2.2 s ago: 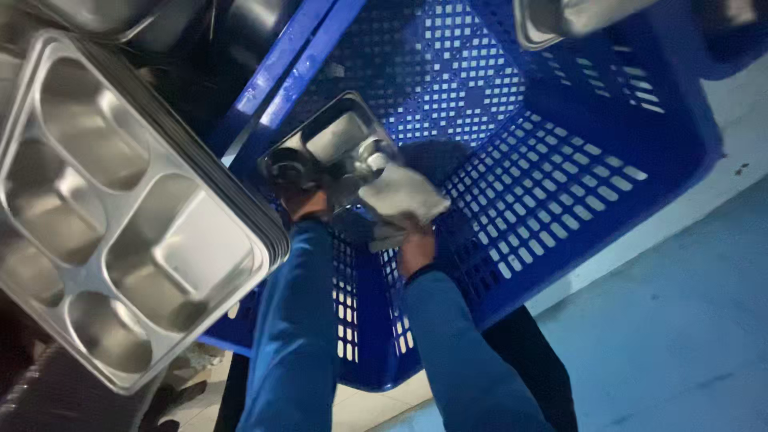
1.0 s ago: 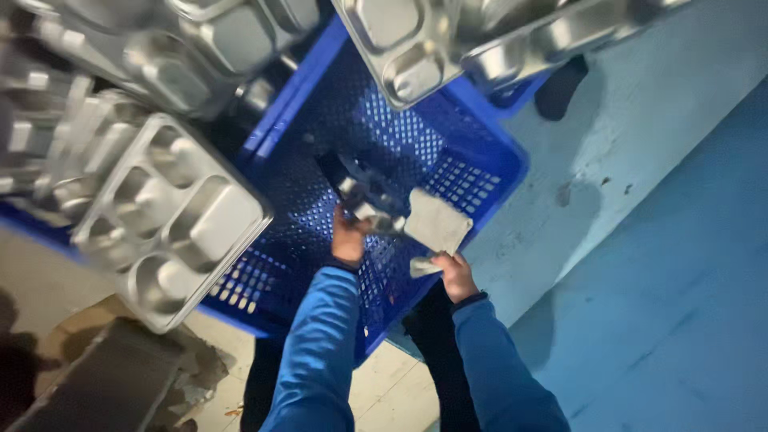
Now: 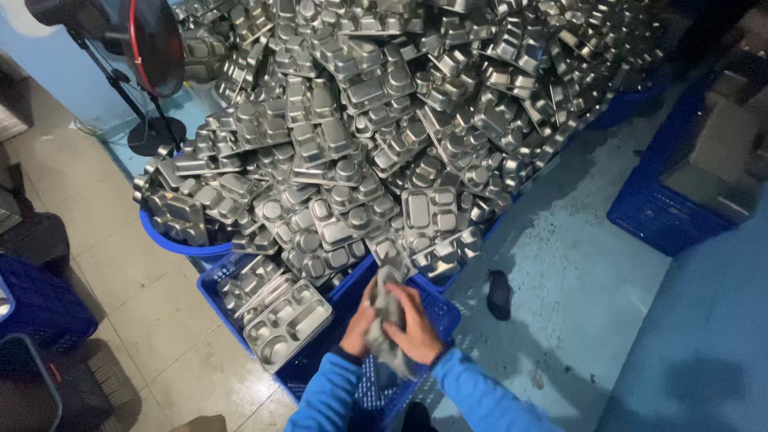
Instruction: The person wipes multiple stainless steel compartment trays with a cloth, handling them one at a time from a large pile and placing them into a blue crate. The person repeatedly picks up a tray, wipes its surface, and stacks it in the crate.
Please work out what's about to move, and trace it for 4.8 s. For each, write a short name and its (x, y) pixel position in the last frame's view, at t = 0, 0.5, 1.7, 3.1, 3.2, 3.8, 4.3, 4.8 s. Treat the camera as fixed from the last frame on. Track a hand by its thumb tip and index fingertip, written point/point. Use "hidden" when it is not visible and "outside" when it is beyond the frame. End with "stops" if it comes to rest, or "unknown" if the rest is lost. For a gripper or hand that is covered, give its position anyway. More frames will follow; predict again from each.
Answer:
stainless steel compartment tray: (382, 306) (387, 306) (394, 298) (408, 367) (387, 370) (396, 298) (412, 298) (427, 292)
light grey wiping cloth: (389, 314) (379, 324) (424, 340) (486, 307) (457, 313) (482, 344) (393, 400) (468, 360)
left hand: (367, 308)/(380, 281) (356, 346)/(382, 291) (324, 324)/(368, 293) (335, 427)/(412, 339) (336, 419)/(411, 332) (313, 293)/(358, 268) (397, 404)/(440, 345) (364, 293)/(372, 280)
right hand: (390, 325)/(390, 288) (376, 346)/(387, 310) (415, 349)/(438, 327) (490, 310)/(498, 285) (458, 325)/(484, 299) (487, 318)/(476, 305) (460, 344)/(433, 326) (445, 348)/(449, 339)

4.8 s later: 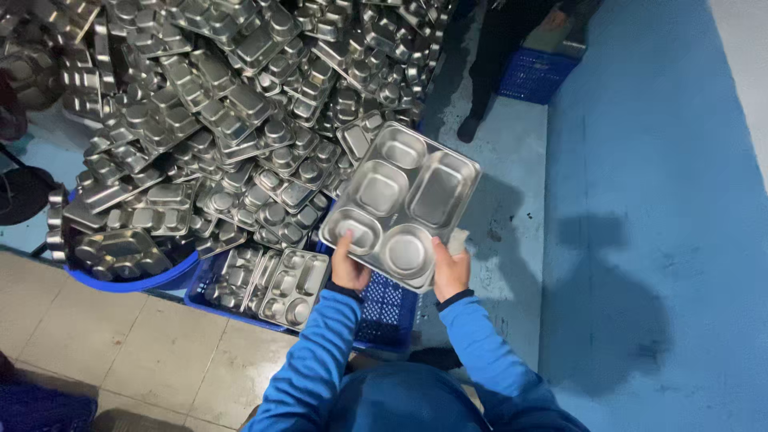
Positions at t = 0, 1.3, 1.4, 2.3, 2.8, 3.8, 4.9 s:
stainless steel compartment tray: (401, 205) (401, 241) (410, 232) (381, 248) (343, 271) (282, 272) (270, 276)
light grey wiping cloth: (457, 242) (396, 232) (375, 226) (392, 218) (368, 207) (322, 272) (325, 256)
left hand: (348, 231)/(350, 219) (349, 240)/(359, 225) (357, 237)/(366, 221) (321, 258)/(338, 236) (273, 293)/(290, 267) (236, 319)/(233, 288) (243, 321)/(226, 282)
right hand: (436, 242)/(435, 234) (374, 254)/(386, 226) (358, 279)/(374, 233) (410, 234)/(413, 201) (366, 240)/(374, 225) (304, 300)/(308, 276) (323, 277)/(316, 247)

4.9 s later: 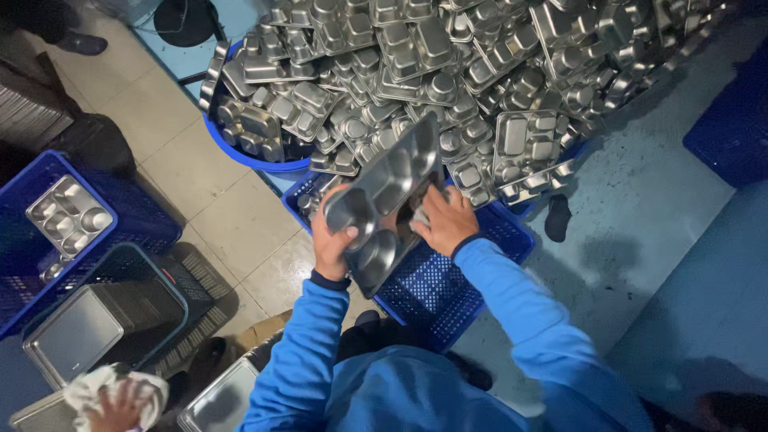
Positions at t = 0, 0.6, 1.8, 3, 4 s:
stainless steel compartment tray: (386, 204) (399, 223) (426, 212) (486, 151) (650, 199)
light grey wiping cloth: (427, 211) (453, 248) (483, 237) (453, 214) (724, 158)
left hand: (348, 231)/(345, 187) (355, 217)/(363, 187) (381, 212)/(381, 188) (424, 175)/(435, 149) (598, 204)/(596, 179)
right hand: (415, 228)/(423, 198) (454, 220)/(454, 210) (490, 222)/(478, 223) (457, 216)/(451, 194) (701, 179)/(739, 150)

